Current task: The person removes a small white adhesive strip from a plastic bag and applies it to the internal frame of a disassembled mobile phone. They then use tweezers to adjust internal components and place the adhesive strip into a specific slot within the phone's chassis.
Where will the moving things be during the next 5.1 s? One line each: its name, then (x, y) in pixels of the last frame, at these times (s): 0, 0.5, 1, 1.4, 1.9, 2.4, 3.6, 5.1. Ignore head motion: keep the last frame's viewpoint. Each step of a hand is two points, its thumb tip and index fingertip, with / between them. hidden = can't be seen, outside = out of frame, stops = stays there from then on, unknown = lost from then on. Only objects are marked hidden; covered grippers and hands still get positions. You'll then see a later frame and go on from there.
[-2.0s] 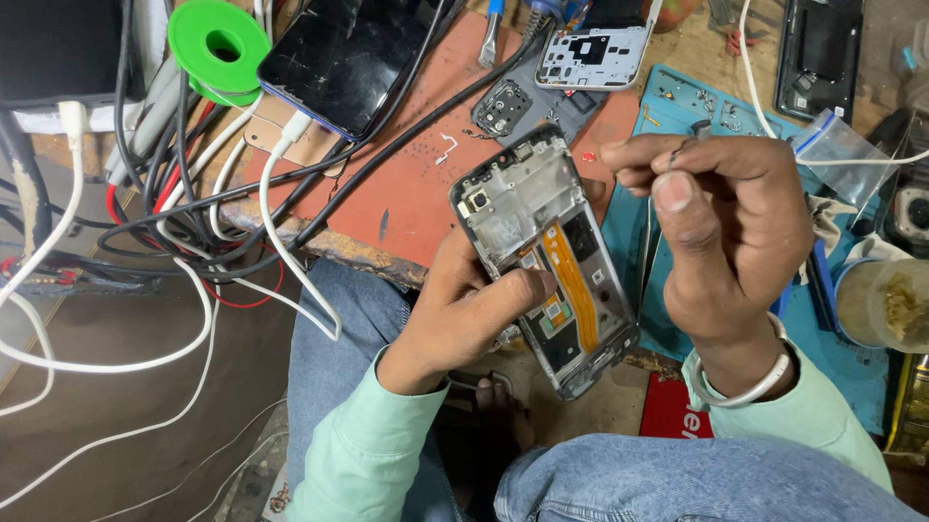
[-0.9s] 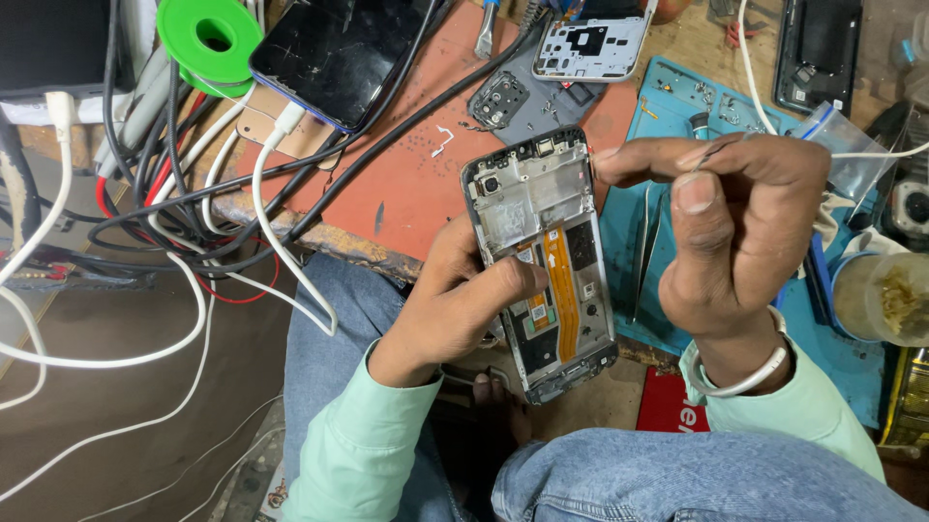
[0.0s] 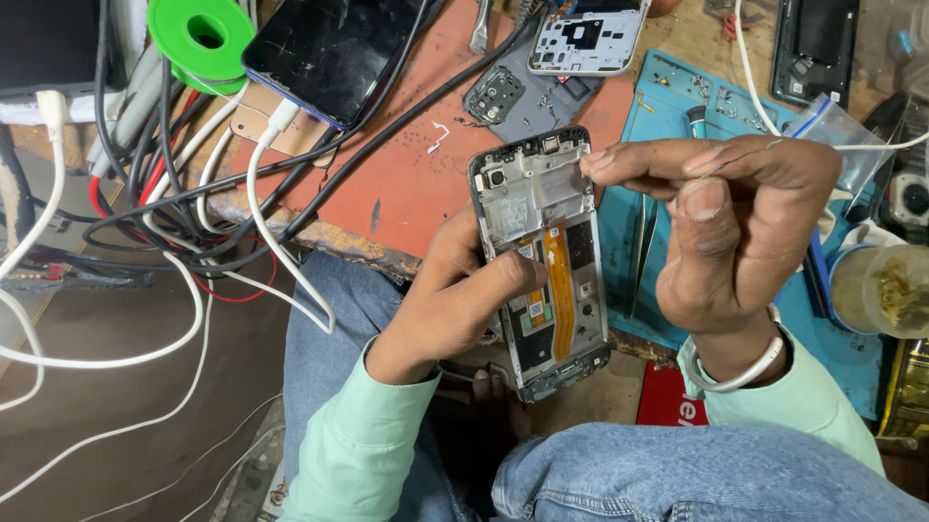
disassembled phone chassis with orange flex cable: (540, 264) (539, 262) (542, 260) (543, 256) (539, 240) (550, 249) (550, 238) (563, 199)
small thin strip: (726, 161) (736, 151) (790, 126) (723, 188) (786, 183) (598, 181) (578, 180) (591, 132)
left hand: (530, 267)/(552, 212) (525, 267)/(549, 220) (528, 267)/(558, 200) (535, 262)/(550, 203) (522, 254)/(537, 186) (542, 222)/(509, 145) (541, 211)/(551, 196) (533, 208)/(401, 85)
right hand: (711, 191)/(718, 159) (710, 184)/(723, 158) (779, 152)/(760, 143) (727, 204)/(704, 179) (769, 200)/(759, 169) (597, 208)/(628, 181) (593, 198)/(611, 174) (617, 150)/(631, 130)

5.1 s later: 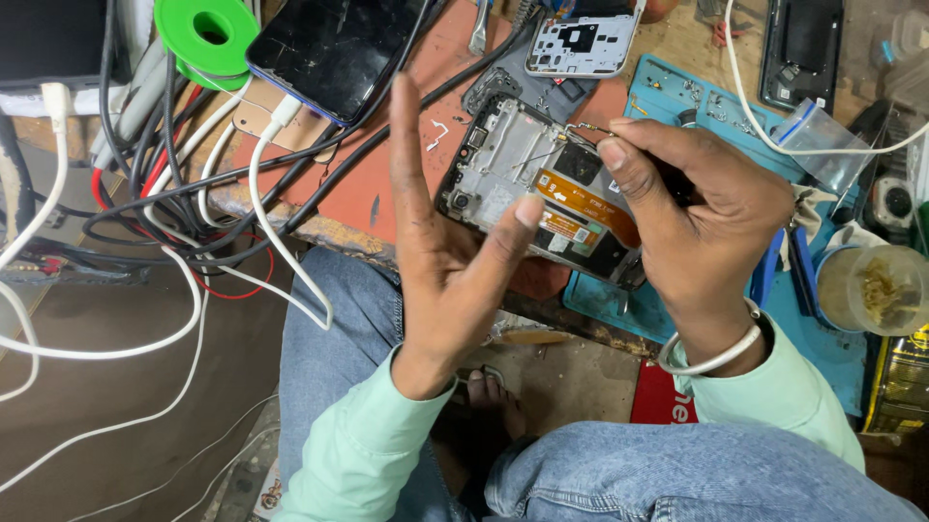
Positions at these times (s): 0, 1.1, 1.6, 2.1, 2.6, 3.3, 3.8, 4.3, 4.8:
disassembled phone chassis with orange flex cable: (559, 196) (551, 225) (547, 227) stops
small thin strip: (586, 132) (548, 178) (550, 179) (546, 181) stops
left hand: (529, 205)/(402, 84) (516, 197)/(519, 168) (520, 195)/(516, 160) (521, 201)/(503, 176) stops
right hand: (611, 150)/(624, 131) (574, 196)/(589, 174) (570, 200)/(586, 176) (566, 204)/(582, 180) (565, 206)/(579, 185) (552, 208)/(581, 186) stops

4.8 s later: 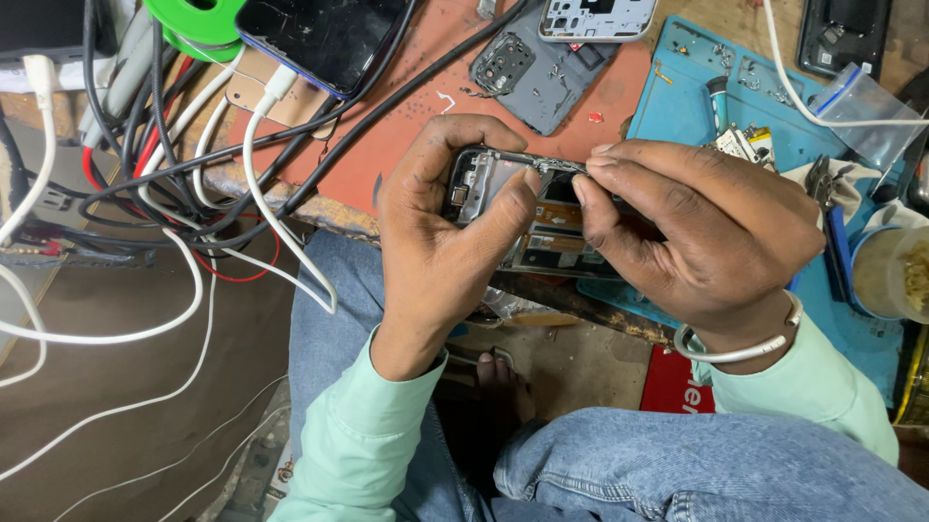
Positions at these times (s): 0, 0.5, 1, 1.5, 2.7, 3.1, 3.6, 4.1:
left hand: (532, 181)/(512, 160) (534, 186)/(514, 156) (536, 190)/(515, 148) (531, 193)/(536, 165) (543, 224)/(520, 137) (542, 193)/(522, 148) (549, 200)/(530, 153) (553, 216)/(540, 156)
right hand: (571, 184)/(604, 164) (567, 192)/(585, 141) (567, 199)/(587, 142) (565, 203)/(584, 152) (580, 177)/(594, 139) (576, 178)/(582, 153) (586, 185)/(587, 173) (588, 192)/(601, 190)

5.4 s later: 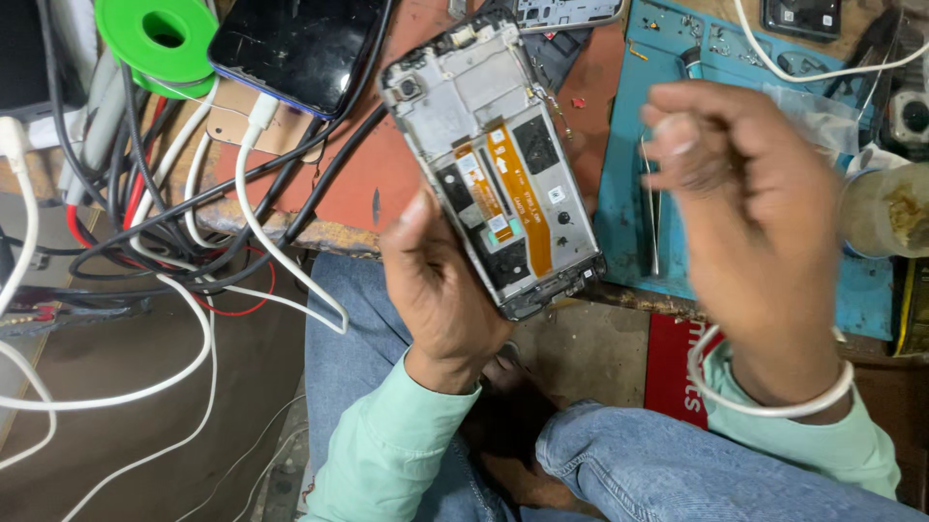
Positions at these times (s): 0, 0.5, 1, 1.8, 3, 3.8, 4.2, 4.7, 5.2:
disassembled phone chassis with orange flex cable: (493, 167) (533, 194) (538, 252) (398, 152) (450, 161) (470, 159) stops
curved metal tweezers: (652, 215) (690, 198) (714, 88) (651, 104) (649, 269) (673, 271) (666, 257) (665, 257) (652, 259)
small thin strip: (557, 119) (608, 159) (622, 288) hidden hidden hidden hidden hidden hidden
left hand: (409, 191)/(505, 141) (444, 159)/(558, 137) (483, 163)/(563, 153) (280, 180)/(412, 88) (353, 134)/(461, 76) (368, 133)/(491, 83) (375, 136)/(502, 86) (377, 141)/(501, 87) (380, 143)/(499, 95)
right hand: (661, 133)/(669, 107) (696, 212)/(708, 208) (716, 85)/(691, 68) (637, 162)/(619, 76) (608, 251)/(611, 210) (622, 258)/(639, 232) (607, 249)/(616, 228) (605, 241)/(617, 230) (593, 246)/(608, 220)

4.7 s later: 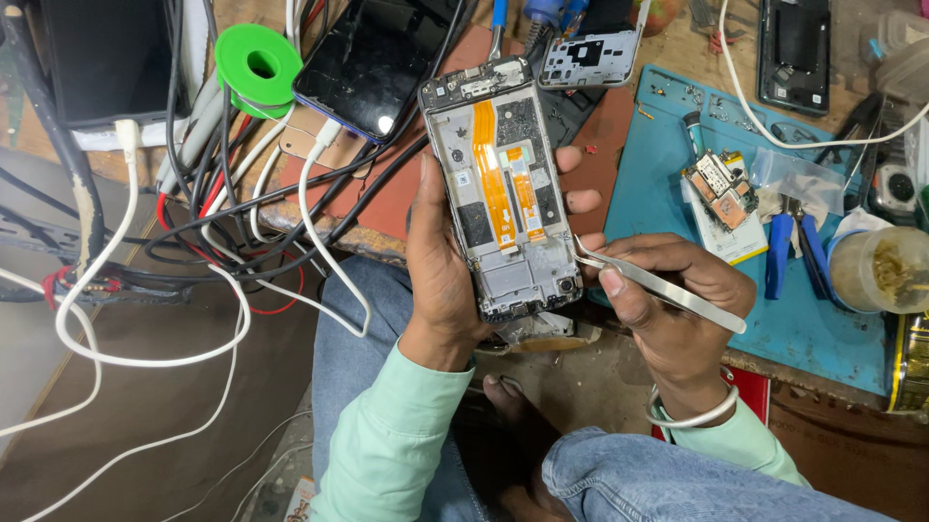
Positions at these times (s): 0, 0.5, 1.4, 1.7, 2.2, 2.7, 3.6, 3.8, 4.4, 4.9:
disassembled phone chassis with orange flex cable: (501, 188) (496, 188) (498, 187) (500, 188) (489, 183) (481, 180) stops
curved metal tweezers: (662, 289) (650, 289) (651, 274) (652, 274) (662, 281) (656, 291) (649, 278) (650, 286) (649, 288) (643, 290)
left hand: (416, 165)/(525, 129) (418, 167)/(523, 136) (417, 166)/(535, 143) (417, 165)/(531, 140) (402, 170)/(514, 129) (397, 180)/(502, 130) (401, 185)/(511, 138) (403, 182)/(520, 145) (393, 194)/(503, 141) (397, 191)/(508, 141)
right hand: (608, 271)/(620, 262) (597, 273)/(612, 252) (599, 275)/(613, 253) (598, 278)/(613, 255) (616, 271)/(633, 252) (632, 277)/(621, 248) (621, 273)/(623, 255) (624, 276)/(624, 269) (615, 277)/(623, 254) (608, 278)/(621, 261)

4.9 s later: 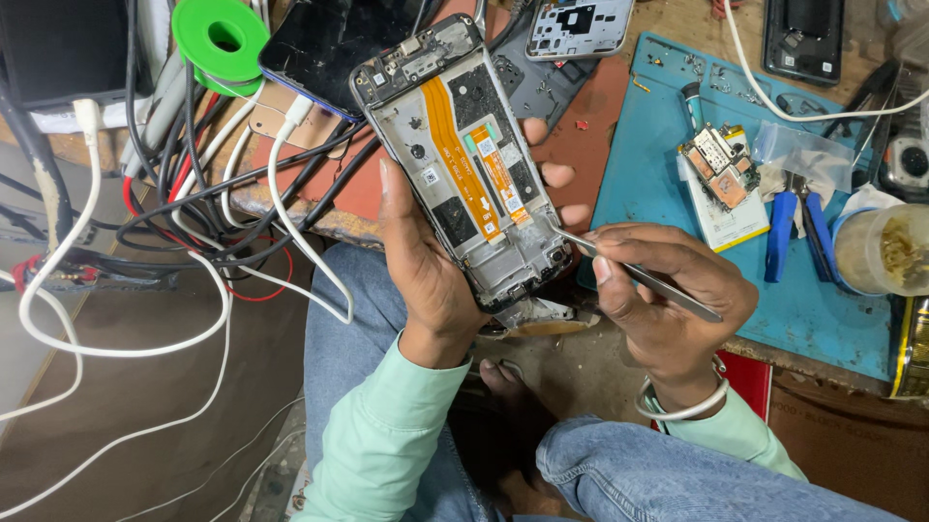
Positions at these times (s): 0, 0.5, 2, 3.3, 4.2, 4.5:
disassembled phone chassis with orange flex cable: (463, 164) (465, 162) (476, 162) (480, 166) (457, 156) (441, 157)
curved metal tweezers: (636, 274) (640, 275) (635, 286) (637, 291) (630, 267) (608, 275)
left hand: (378, 173)/(494, 118) (379, 166)/(498, 116) (392, 153)/(517, 142) (400, 149)/(520, 129) (374, 157)/(485, 112) (357, 163)/(457, 107)
right hand: (600, 262)/(614, 244) (599, 261)/(608, 242) (600, 282)/(604, 255) (591, 293)/(600, 263) (615, 263)/(625, 232) (590, 271)/(603, 237)

